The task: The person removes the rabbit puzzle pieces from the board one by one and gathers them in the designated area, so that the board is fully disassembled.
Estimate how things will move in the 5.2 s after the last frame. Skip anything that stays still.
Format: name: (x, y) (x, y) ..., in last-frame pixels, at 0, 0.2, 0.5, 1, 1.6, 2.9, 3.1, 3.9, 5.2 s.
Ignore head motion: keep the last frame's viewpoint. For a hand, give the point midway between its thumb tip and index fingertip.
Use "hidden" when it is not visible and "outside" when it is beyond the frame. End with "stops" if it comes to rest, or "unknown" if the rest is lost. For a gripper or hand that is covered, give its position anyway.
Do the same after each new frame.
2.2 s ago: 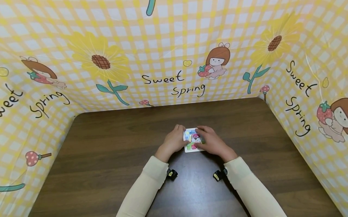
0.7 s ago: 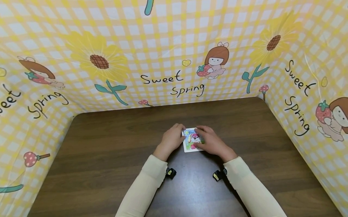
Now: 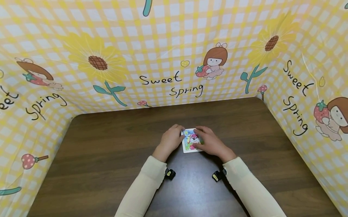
blue corner puzzle piece with yellow-green patch: (185, 133) (184, 133) (176, 131) (151, 135) (140, 141) stops
left hand: (179, 133) (177, 131) (168, 131) (144, 135) (134, 140) (133, 141) (133, 140) (165, 132) (184, 135)

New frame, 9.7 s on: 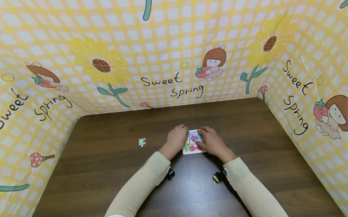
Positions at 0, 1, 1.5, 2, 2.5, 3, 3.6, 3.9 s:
blue and pink edge puzzle piece: (192, 133) (169, 135) (158, 139) stops
left hand: (182, 135) (159, 135) (148, 139) (148, 140) (147, 140) (157, 134) (180, 133) (187, 133)

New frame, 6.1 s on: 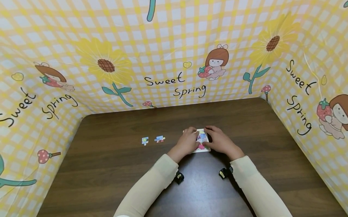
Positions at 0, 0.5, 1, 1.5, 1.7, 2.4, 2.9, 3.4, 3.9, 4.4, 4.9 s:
blue corner puzzle piece with pale yellow ear: (202, 133) (202, 133) (202, 133) (202, 133) (202, 133) (201, 132) (201, 132) (202, 132) (201, 132) (193, 131) (175, 135)
left hand: (193, 137) (194, 136) (194, 135) (194, 134) (194, 134) (193, 132) (193, 132) (194, 133) (193, 132) (185, 130) (168, 134)

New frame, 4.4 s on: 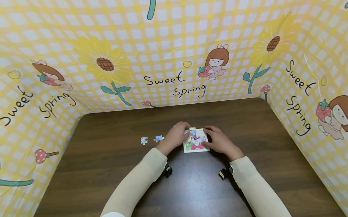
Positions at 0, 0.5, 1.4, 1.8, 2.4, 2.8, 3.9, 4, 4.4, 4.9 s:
blue corner puzzle piece with pale yellow ear: (192, 131) (175, 134) (172, 137) stops
left hand: (184, 130) (167, 134) (163, 137) (164, 135) (172, 132) (184, 138) (186, 143) stops

